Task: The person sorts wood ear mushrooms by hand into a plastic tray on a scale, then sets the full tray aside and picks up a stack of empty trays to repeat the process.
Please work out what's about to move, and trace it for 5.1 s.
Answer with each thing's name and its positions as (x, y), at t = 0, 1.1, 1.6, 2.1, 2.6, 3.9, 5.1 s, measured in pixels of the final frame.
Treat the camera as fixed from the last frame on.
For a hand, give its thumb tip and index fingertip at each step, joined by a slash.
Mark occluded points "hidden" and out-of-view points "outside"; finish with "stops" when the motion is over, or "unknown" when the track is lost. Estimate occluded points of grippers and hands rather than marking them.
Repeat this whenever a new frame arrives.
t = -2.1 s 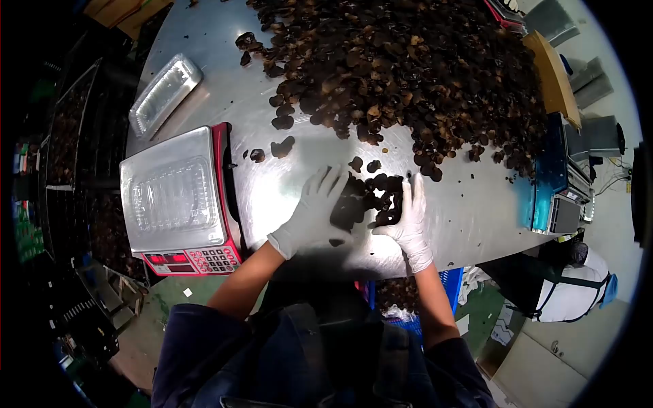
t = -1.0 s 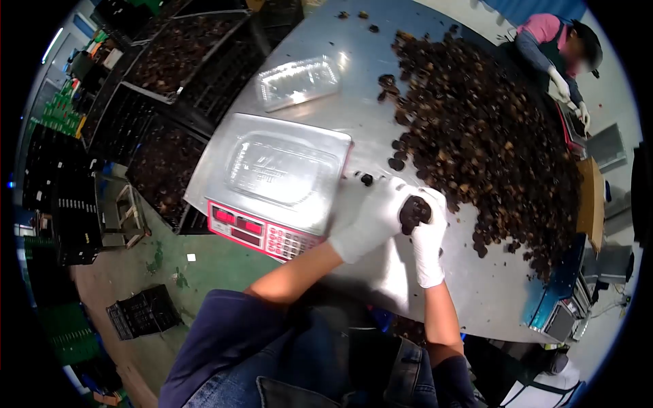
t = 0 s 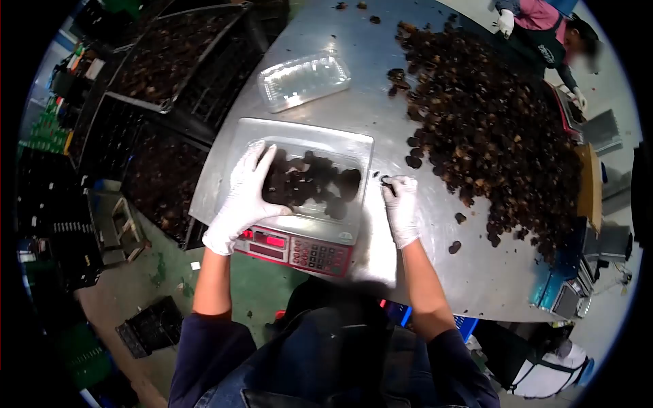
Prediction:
small handful of dark wood ear mushrooms: hidden hidden hidden (466, 218) (456, 221) (454, 241) (465, 247)
left hand: (285, 212)/(273, 148) (412, 176)/(390, 148) (448, 210)/(446, 182) (452, 188)/(453, 183) (450, 216)/(452, 204) (436, 246)/(449, 218) (474, 221)/(484, 211)
right hand: (385, 190)/(388, 181) (460, 249)/(461, 241) (474, 228)/(479, 219) (474, 211)/(475, 205) (450, 229)/(460, 209) (454, 249)/(470, 234) (474, 301)/(476, 296)

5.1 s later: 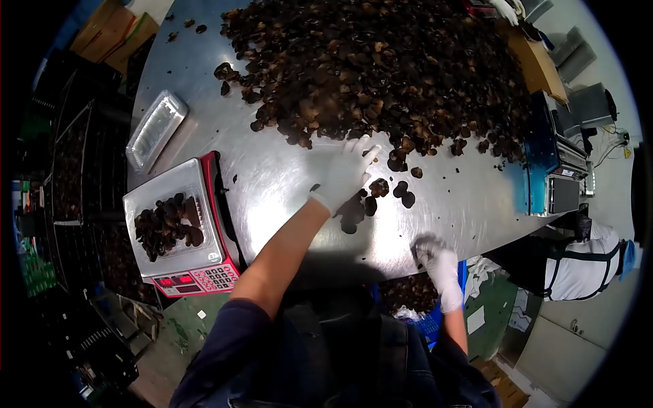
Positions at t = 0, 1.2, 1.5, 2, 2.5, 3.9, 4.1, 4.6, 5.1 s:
small handful of dark wood ear mushrooms: (367, 203) (364, 202) (378, 199) (248, 217) (143, 234) hidden hidden hidden hidden
left hand: (365, 168)/(371, 151) (359, 221)/(351, 177) (365, 201)/(365, 190) (230, 232)/(222, 217) (149, 245)/(126, 222) (154, 255)/(126, 222) (152, 234)/(143, 222) (205, 246)/(203, 241) (164, 214)/(156, 204)
right hand: (423, 252)/(423, 246) (370, 215)/(376, 180) (375, 208)/(375, 189) (267, 218)/(252, 201) (184, 234)/(170, 206) (218, 210)/(213, 192) (225, 213)/(219, 198) (279, 212)/(273, 202) (251, 219)/(246, 200)

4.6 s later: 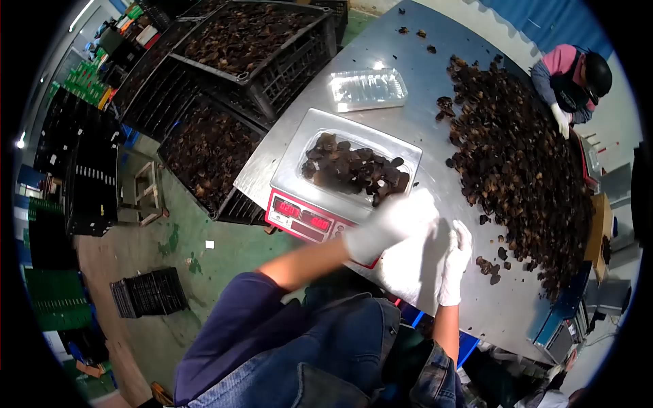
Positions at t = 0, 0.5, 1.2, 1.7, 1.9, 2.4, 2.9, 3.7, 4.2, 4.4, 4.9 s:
clear plastic tray: (355, 168) (355, 168) (355, 168) (355, 168) (355, 168) (355, 168) (355, 168) (355, 168) (355, 172) (372, 181) (497, 308)
left hand: (424, 220)/(425, 216) (393, 168)/(394, 156) (410, 244)/(410, 242) (374, 159)/(367, 158) (365, 158)/(362, 159) (355, 162)/(357, 161) (377, 152)/(374, 152) (439, 300)/(445, 295) (309, 144)/(303, 133) (334, 155)/(326, 140) (492, 287)/(495, 268)
right hand: (452, 233)/(452, 224) (446, 226)/(450, 211) (430, 176)/(426, 168) (429, 198)/(433, 187) (402, 169)/(399, 159) (389, 166)/(381, 157) (396, 174)/(387, 157) (477, 213)/(476, 202) (404, 177)/(411, 172) (429, 186)/(414, 184) (512, 331)/(507, 319)

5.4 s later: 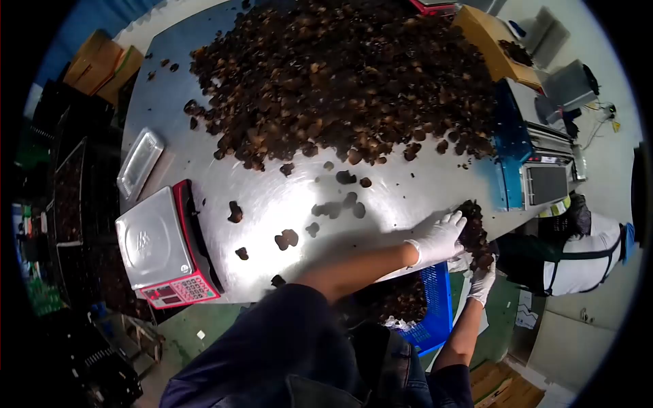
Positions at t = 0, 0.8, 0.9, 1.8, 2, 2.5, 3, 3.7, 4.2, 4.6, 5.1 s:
clear plastic tray: (473, 238) (449, 237) (449, 237) (449, 237) (449, 237) (449, 237) hidden hidden hidden hidden hidden
clear plastic tray: (140, 162) (138, 164) (137, 164) (137, 161) (134, 162) (151, 237) stops
left hand: (458, 247)/(459, 217) (155, 176)/(154, 172) (152, 173)/(152, 172) (141, 171)/(143, 172) (136, 172)/(136, 171) (160, 264)/(154, 254) (297, 257)/(269, 217) stops
right hand: (495, 259)/(489, 253) (256, 258)/(250, 233) (259, 220)/(261, 192) (217, 201)/(214, 199) (240, 243)/(238, 238) (349, 231)/(359, 213) (338, 170)/(356, 153) (325, 185)/(329, 178) (375, 163)/(389, 144) (328, 178)/(331, 164) (384, 156)/(386, 149)

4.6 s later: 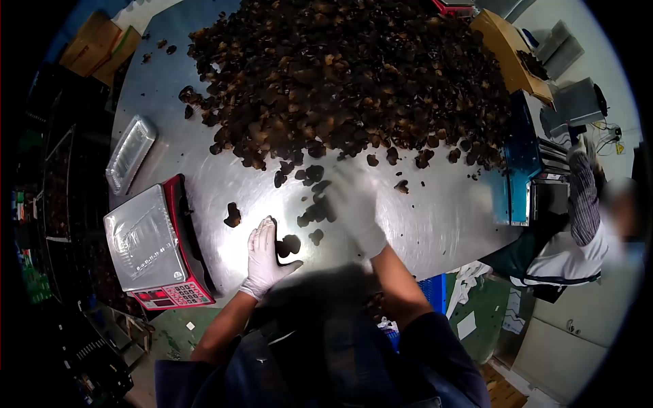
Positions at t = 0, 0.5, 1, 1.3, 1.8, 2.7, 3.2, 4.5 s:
handful of dark wood ear mushrooms: (316, 207) (316, 207) (316, 207) (316, 207) (316, 207) (297, 216) (296, 220) (300, 217)
left hand: (298, 264)/(270, 221) (299, 264)/(271, 221) (299, 263)/(269, 219) (299, 263)/(269, 221) (297, 263)/(269, 220) (270, 188)/(264, 166) (272, 255)/(242, 215) (292, 248)/(273, 203)
right hand: (338, 185)/(342, 170) (396, 163)/(400, 156) (300, 222)/(300, 204) (370, 205)/(374, 192) (366, 161)/(370, 156) (291, 180)/(291, 159) (313, 189)/(310, 169) (302, 246)/(301, 199)

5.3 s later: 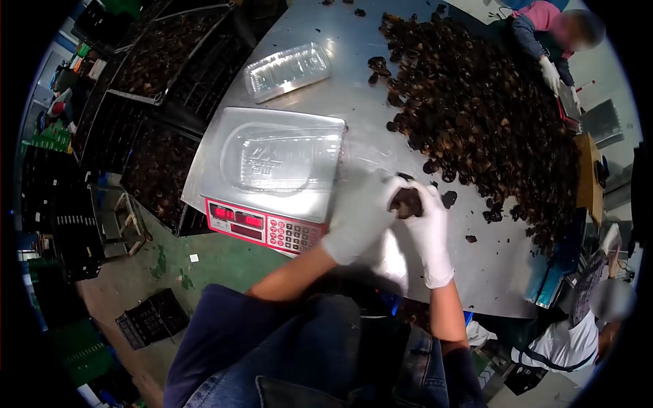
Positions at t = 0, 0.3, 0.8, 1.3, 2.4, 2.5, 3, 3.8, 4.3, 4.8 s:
handful of dark wood ear mushrooms: (406, 203) (284, 157) (278, 156) stops
left hand: (396, 202)/(402, 187) (282, 163)/(280, 144) (257, 173)/(255, 125) (437, 206)/(448, 196) (376, 188)/(379, 178) (309, 155)/(308, 145) (258, 150)/(256, 134) (420, 176)/(417, 161) (407, 183)/(405, 175) (415, 159)/(419, 142)
right hand: (401, 209)/(406, 183) (296, 162)/(287, 140) (430, 190)/(438, 174) (452, 234)/(456, 227) (454, 233)/(455, 227) (443, 214)/(444, 208) (390, 126)/(402, 104) (459, 225)/(468, 216) (469, 215)/(478, 205) (452, 185)/(462, 173)

